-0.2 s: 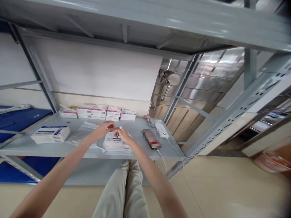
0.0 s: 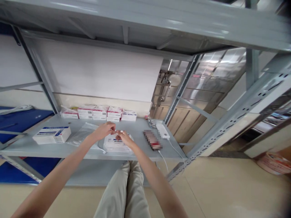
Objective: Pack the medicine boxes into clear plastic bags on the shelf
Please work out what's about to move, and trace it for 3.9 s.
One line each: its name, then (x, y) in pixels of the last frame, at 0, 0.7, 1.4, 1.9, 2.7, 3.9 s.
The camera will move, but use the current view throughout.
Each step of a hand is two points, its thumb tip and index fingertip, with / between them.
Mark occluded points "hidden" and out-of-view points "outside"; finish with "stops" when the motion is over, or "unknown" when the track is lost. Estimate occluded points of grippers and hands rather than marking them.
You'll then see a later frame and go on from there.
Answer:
stack of blue and white medicine boxes: (116, 144) (118, 144) (117, 145) (118, 143) (118, 145) (131, 109)
clear plastic bag: (116, 140) (118, 141) (116, 142) (117, 141) (117, 143) (131, 108)
left hand: (112, 131)/(112, 132) (117, 133)/(117, 135) (117, 135)/(118, 136) (106, 136)/(109, 137) (114, 151)/(118, 135) (128, 112)/(125, 105)
right hand: (116, 129)/(115, 137) (120, 134)/(117, 136) (120, 133)/(119, 136) (126, 136)/(127, 139) (119, 153)/(115, 132) (138, 111)/(140, 111)

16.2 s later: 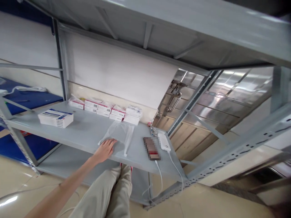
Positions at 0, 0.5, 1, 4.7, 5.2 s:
clear plastic bag: (118, 134) (115, 136) (117, 146) (120, 146) (119, 145)
left hand: (112, 147)/(117, 141) (112, 147)/(116, 141) (117, 153)/(124, 152) unknown

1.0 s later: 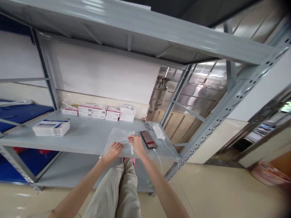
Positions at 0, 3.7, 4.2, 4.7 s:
right hand: (128, 140)/(126, 140) (133, 148)/(125, 135) unknown

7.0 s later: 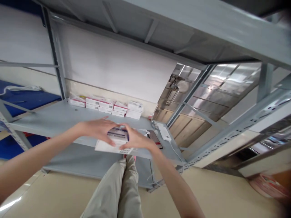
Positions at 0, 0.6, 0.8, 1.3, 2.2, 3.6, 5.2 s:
clear plastic bag: (129, 148) (129, 148) (129, 148) (127, 138) (119, 140) (124, 136) (134, 137)
stack of blue and white medicine boxes: (114, 139) (126, 128) (127, 131) (130, 129) (130, 135) (127, 131) (129, 135)
left hand: (113, 145)/(119, 129) (123, 131)/(130, 116) (126, 134)/(133, 118) (117, 130)/(116, 128) (113, 137)/(115, 135) (119, 131)/(119, 131) (126, 122)/(125, 124)
right hand: (118, 151)/(118, 124) (130, 137)/(126, 119) (128, 138)/(127, 120) (132, 136)/(133, 121) (134, 141)/(133, 128) (130, 136)/(129, 124) unknown

